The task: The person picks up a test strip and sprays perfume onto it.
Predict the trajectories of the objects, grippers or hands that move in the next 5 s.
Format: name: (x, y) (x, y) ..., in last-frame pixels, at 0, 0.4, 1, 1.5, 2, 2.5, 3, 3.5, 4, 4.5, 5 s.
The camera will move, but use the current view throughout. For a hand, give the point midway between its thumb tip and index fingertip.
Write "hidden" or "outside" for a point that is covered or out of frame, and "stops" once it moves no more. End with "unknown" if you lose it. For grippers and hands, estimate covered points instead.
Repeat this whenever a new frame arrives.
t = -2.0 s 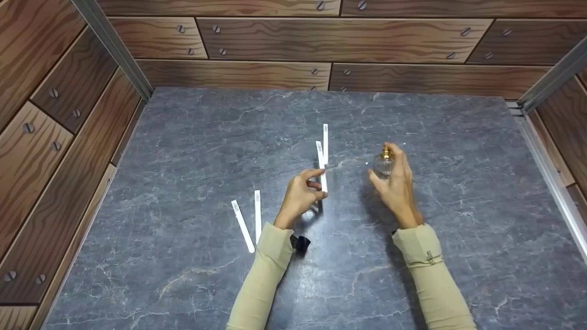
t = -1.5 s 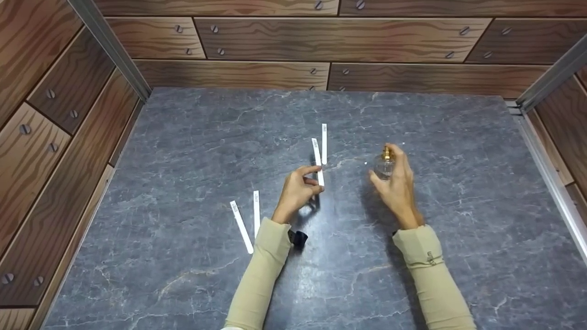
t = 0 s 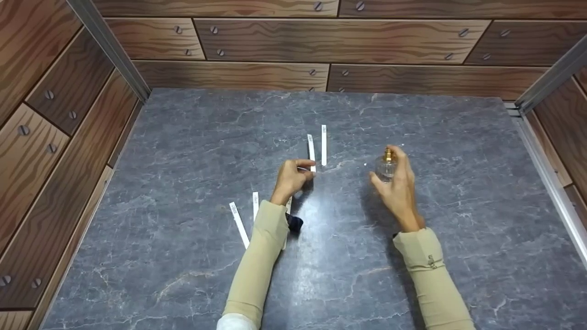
glass perfume bottle with gold sprayer: (387, 167) (387, 167) (388, 167) (389, 168) (390, 169) (391, 169) (392, 170) (394, 172) (396, 172) stops
white paper test strip: (312, 155) (312, 150) (310, 143) stops
left hand: (322, 174) (321, 167) (317, 154) (307, 160) (302, 169) (296, 182) (293, 188) (291, 195) (289, 208) (287, 216) (289, 220)
right hand: (386, 165) (386, 165) (386, 165) (387, 167) (388, 168) (389, 168) (390, 168) (392, 170) (394, 170) stops

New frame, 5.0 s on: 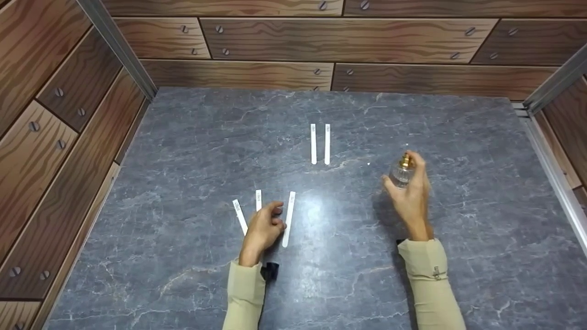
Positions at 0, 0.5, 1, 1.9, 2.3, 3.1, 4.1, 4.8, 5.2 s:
glass perfume bottle with gold sprayer: (403, 172) (407, 171) (405, 171) (402, 174) (403, 172) (397, 170) (387, 166) (376, 165) (375, 165)
white paper test strip: (289, 219) (289, 219) (296, 216) (300, 214) (300, 211) (315, 184) (329, 175) (335, 171) (336, 171)
left hand: (291, 218) (294, 222) (292, 222) (299, 231) (303, 227) (322, 204) (336, 195) (340, 191) (341, 191)
right hand: (401, 169) (405, 168) (403, 168) (401, 172) (402, 171) (395, 169) (386, 166) (375, 165) (375, 164)

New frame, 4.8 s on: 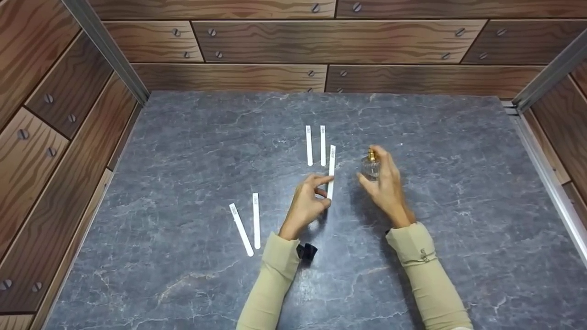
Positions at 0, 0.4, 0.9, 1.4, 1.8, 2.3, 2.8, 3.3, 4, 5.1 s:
white paper test strip: (331, 172) (332, 172) (333, 174) (332, 173) (332, 173) (327, 171) (317, 168) (309, 164) (300, 156) (295, 148)
left hand: (337, 193) (338, 192) (339, 194) (338, 193) (337, 193) (335, 190) (328, 186) (322, 182) (313, 174) (306, 164)

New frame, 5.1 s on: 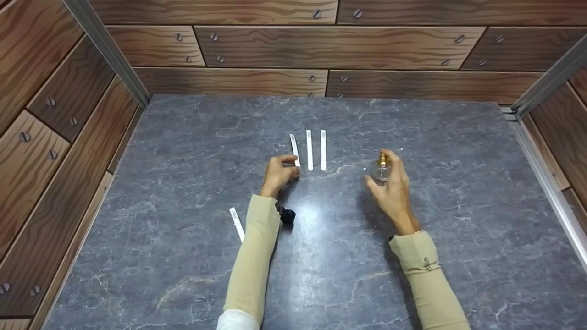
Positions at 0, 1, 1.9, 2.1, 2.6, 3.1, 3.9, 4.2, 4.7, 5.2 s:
white paper test strip: (258, 227) (258, 227) (258, 227) (258, 227) (258, 227) (258, 227) (258, 227) (259, 232) (263, 228) (272, 229)
left hand: (307, 168) (290, 165) (276, 179) (275, 183) (269, 189) (265, 201) (263, 216) (263, 223) (263, 224) (265, 228)

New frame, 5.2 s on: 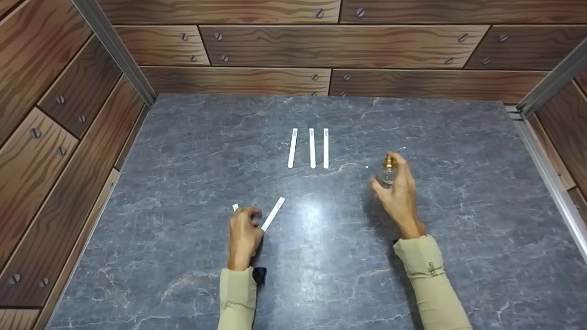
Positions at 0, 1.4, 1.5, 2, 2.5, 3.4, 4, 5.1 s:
white paper test strip: (271, 217) (271, 217) (271, 217) (276, 217) (277, 198) (282, 189) (286, 182) (312, 180)
white paper test strip: (236, 207) (252, 208) (251, 208) (241, 229) stops
left hand: (267, 225) (270, 228) (271, 229) (273, 228) (281, 212) (294, 200) (293, 191) (319, 198)

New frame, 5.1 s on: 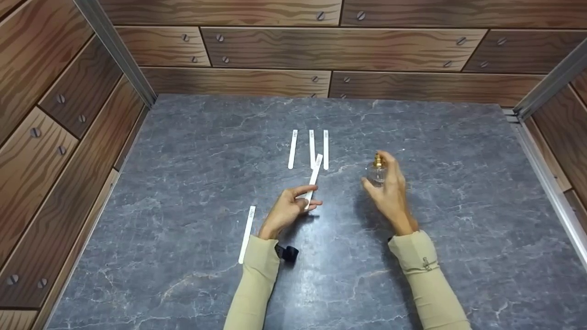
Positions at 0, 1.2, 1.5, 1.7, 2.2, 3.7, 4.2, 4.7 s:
glass perfume bottle with gold sprayer: (378, 171) (361, 169) (363, 168) (364, 167) (371, 167) (377, 168) stops
white paper test strip: (313, 182) (325, 180) (325, 180) (325, 180) (322, 178) (293, 158) (286, 153) (282, 152)
left hand: (320, 199) (332, 196) (331, 195) (331, 195) (327, 194) (306, 180) (298, 175) (295, 172)
right hand: (377, 170) (362, 169) (364, 168) (365, 167) (371, 166) (377, 168) stops

